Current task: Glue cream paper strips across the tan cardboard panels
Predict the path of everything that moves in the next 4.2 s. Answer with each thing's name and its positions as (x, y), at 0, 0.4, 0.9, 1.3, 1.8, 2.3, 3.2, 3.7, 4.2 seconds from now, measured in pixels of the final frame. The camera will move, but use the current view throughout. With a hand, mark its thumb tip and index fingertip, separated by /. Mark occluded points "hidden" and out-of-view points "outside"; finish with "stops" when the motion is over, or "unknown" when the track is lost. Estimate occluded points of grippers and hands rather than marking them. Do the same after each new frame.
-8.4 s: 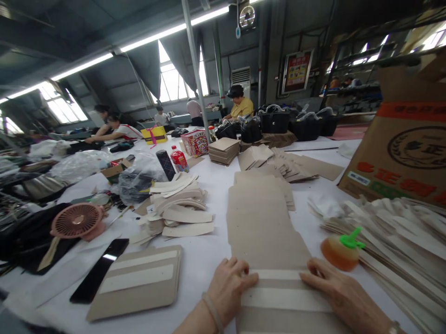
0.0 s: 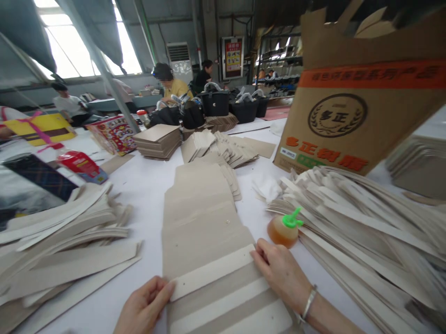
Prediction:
left hand: (179, 282)/(167, 303) (175, 281)/(169, 299) (174, 282)/(170, 299) (174, 283)/(171, 299) (173, 289)/(185, 277) (185, 310)/(206, 280) (111, 275)/(117, 268) unknown
right hand: (257, 251)/(262, 263) (253, 251)/(262, 263) (252, 251)/(262, 263) (252, 251)/(261, 264) (256, 250)/(256, 254) (255, 267)/(238, 264) (254, 266)/(251, 269) (343, 259)/(336, 261) (339, 250)/(336, 254)

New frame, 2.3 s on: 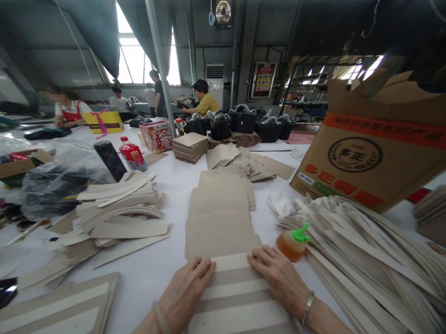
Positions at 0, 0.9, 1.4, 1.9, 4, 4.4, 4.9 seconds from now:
narrow cream paper strip: hidden hidden hidden hidden (339, 329) (257, 313) (230, 285)
left hand: (201, 282)/(218, 265) (153, 239)/(156, 236) unknown
right hand: (261, 266)/(247, 260) (260, 264)/(257, 267) (341, 276)/(334, 278) (340, 271)/(336, 275) outside outside (277, 293)/(282, 301)

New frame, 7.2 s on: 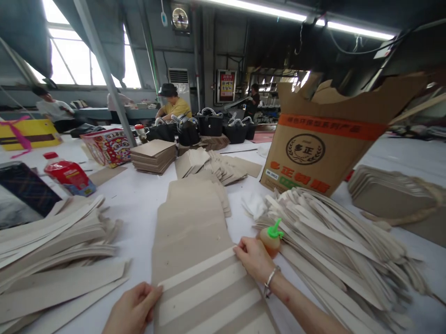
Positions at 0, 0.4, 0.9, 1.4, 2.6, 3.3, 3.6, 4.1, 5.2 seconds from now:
wide cream paper strip: (61, 289) (61, 289) (61, 289) (61, 289) (78, 276) (69, 295) (72, 298) (187, 269) (194, 252)
left hand: (165, 283)/(153, 307) (163, 283)/(155, 306) (158, 287)/(160, 290) (162, 303)/(190, 281) (116, 264)/(118, 271) (106, 274)/(107, 281) (106, 285)/(111, 285) (150, 282)/(139, 299) (163, 261)/(154, 279)
right hand: (237, 247)/(239, 256) (237, 246)/(239, 256) (237, 247)/(236, 246) (226, 263)/(208, 266) (175, 285)/(166, 277) (141, 283)/(139, 267) (128, 272)/(126, 280) (219, 243)/(225, 249) (228, 237)/(229, 244)

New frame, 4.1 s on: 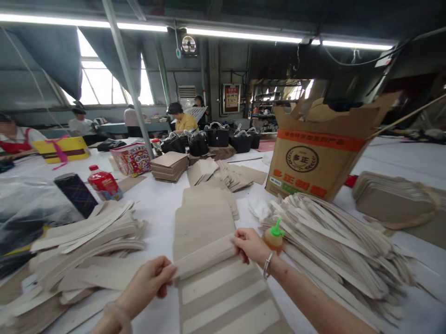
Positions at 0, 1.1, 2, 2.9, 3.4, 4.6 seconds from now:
wide cream paper strip: (205, 257) (209, 246) stops
left hand: (178, 264)/(169, 278) (184, 252)/(178, 267) (184, 252)/(177, 266) (180, 255)/(178, 263) (182, 253)/(179, 263) (181, 257)/(190, 254)
right hand: (230, 238)/(235, 243) (237, 235)/(238, 242) (235, 234)/(237, 240) (234, 234)/(238, 242) (233, 235)/(239, 243) (235, 235)/(232, 233)

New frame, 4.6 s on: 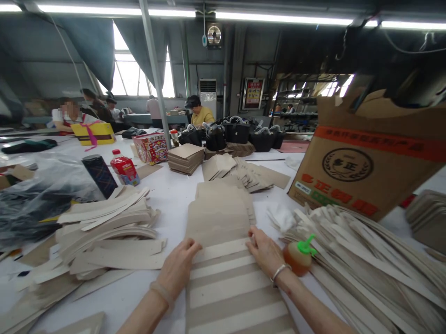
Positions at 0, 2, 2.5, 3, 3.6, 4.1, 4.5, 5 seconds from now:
narrow cream paper strip: hidden hidden (343, 292) (223, 324) (216, 237) stops
right hand: (250, 242)/(248, 238) (329, 255)/(329, 257) (347, 308)/(356, 328) outside (245, 228)/(248, 234) stops

